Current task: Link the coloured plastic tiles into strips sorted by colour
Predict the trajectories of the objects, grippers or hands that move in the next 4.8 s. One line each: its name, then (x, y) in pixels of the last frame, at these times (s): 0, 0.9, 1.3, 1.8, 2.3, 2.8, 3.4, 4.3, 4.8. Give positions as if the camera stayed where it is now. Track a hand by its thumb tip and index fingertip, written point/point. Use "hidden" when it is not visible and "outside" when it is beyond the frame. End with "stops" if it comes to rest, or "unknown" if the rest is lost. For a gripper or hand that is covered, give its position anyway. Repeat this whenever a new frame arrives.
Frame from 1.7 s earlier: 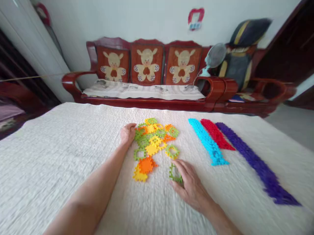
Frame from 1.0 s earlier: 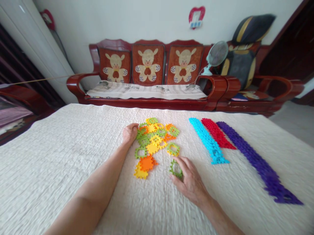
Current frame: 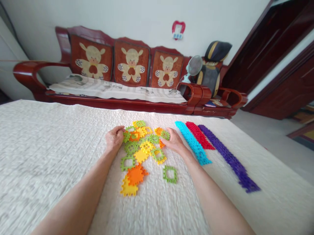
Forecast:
right hand: (162, 138)/(164, 128) (160, 139)/(161, 131) (162, 138)/(162, 131) (161, 139)/(160, 134) (161, 137)/(159, 133) (164, 142)/(161, 133) (171, 130)/(168, 129) (166, 134)/(166, 132) (168, 135)/(167, 129)

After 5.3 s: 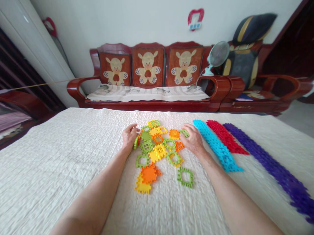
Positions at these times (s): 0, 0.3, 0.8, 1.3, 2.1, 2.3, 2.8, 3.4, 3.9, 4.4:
green lattice tile: (184, 133) (184, 133) (184, 133) (184, 133) (184, 134) (184, 134) (184, 134) (185, 134) (185, 133) (184, 121)
green arch frame tile: (175, 159) (175, 159) (179, 162) (183, 166) stops
solid green square tile: (146, 136) (146, 136) (145, 137) (148, 142) stops
green patterned square tile: (136, 142) (140, 150) stops
yellow lattice tile: (160, 151) (160, 151) (165, 153) (169, 156) stops
right hand: (182, 134)/(179, 129) (165, 147)/(158, 144) (153, 155)/(146, 149) (166, 140)/(165, 145) (183, 134)/(179, 131) (185, 136)/(182, 131) (184, 137)/(182, 134) (186, 137)/(185, 133) (185, 136)/(187, 133) (184, 123)/(187, 122)

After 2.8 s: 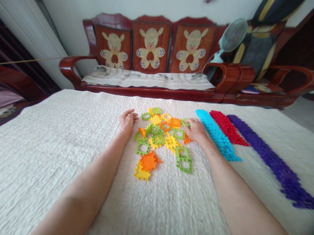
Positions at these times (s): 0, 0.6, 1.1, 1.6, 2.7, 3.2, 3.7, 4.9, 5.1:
green lattice tile: (186, 123) (187, 123) (187, 121) (187, 109) stops
green lattice tile: (156, 111) (156, 111) (156, 111) (156, 111) (156, 112) (159, 106) (186, 117) (186, 112) (186, 111)
green arch frame tile: (183, 153) (183, 153) (183, 153) (183, 153) (181, 154) (179, 152) (194, 163) stops
right hand: (185, 126)/(183, 123) (188, 126)/(186, 122) (187, 125)/(189, 123) (187, 112)/(189, 112) (161, 115)/(153, 113) (164, 107)/(159, 104) (190, 117)/(188, 116) (186, 112)/(187, 109) (186, 111)/(188, 109)

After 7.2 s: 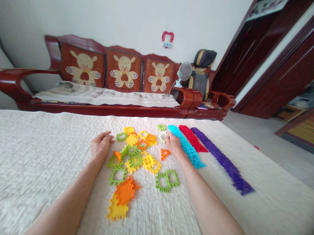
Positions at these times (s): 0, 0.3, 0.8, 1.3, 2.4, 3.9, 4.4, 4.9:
green open frame tile: (163, 138) (163, 138) (164, 130) stops
green round-hole tile: (122, 137) (122, 137) (122, 137) (122, 137) (122, 137) (162, 138) (161, 140) (162, 136)
orange lattice square tile: (152, 140) (152, 140) (152, 140) (152, 140) (152, 140) (152, 140) (152, 140) (159, 137)
left hand: (110, 137)/(111, 133) (110, 137)/(111, 133) (111, 137)/(111, 132) (111, 137)/(111, 133) (111, 137)/(111, 133) (101, 138)/(99, 131) stops
right hand: (166, 136)/(165, 133) (162, 140)/(164, 133) (162, 133)/(165, 128) (161, 131)/(166, 128) (161, 132)/(166, 128) (168, 134)/(163, 133) (162, 136)/(167, 134) (157, 142)/(161, 136)

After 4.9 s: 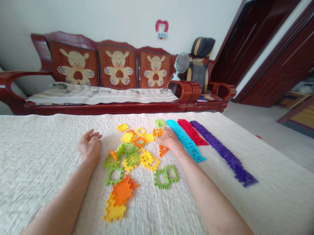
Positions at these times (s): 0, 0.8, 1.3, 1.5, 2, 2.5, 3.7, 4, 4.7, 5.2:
green round-hole tile: (160, 131) (161, 125) (161, 124) (161, 124) (162, 125) stops
solid green square tile: (120, 151) (120, 151) (120, 151) (120, 151) (120, 151) (120, 151) (120, 151) (120, 151) (129, 145) (164, 126)
orange triangle tile: (163, 150) (163, 150) (163, 150) (163, 150) (163, 150) (163, 150) (163, 147) (142, 142) (151, 146) (157, 149)
orange lattice square tile: (158, 133) (162, 129) (143, 144) stops
left hand: (97, 138)/(95, 130) (99, 137)/(97, 130) (99, 138)/(97, 130) (99, 137)/(98, 130) (99, 137)/(99, 130) (99, 137)/(99, 130) (100, 137)/(100, 130) (99, 137)/(100, 130) (104, 136)/(107, 130) (105, 135)/(107, 131)
right hand: (156, 138)/(159, 132) (161, 132)/(159, 122) (161, 128)/(162, 119) (160, 127)/(162, 119) (161, 128)/(164, 121) (161, 129)/(163, 122) (165, 151)/(163, 148) (140, 146)/(133, 137) (131, 147)/(120, 144) (168, 128)/(163, 125)

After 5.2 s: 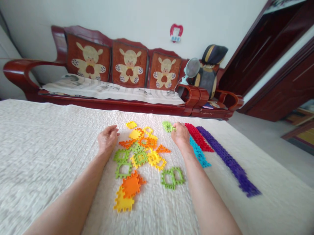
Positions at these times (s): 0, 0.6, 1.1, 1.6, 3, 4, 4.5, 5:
solid green square tile: (172, 129) (171, 142) (171, 128) (170, 129) (169, 131) (169, 131) (169, 131) hidden
green perforated tile: (137, 148) (137, 148) (137, 148) (137, 148) (137, 148) (137, 148) (137, 145) (164, 134)
right hand: (176, 131)/(171, 127) (172, 148)/(170, 143) (169, 131)/(172, 127) (168, 132)/(171, 128) (152, 142)/(149, 135) (144, 147)/(138, 142) (135, 148)/(136, 144) (168, 133)/(168, 132)

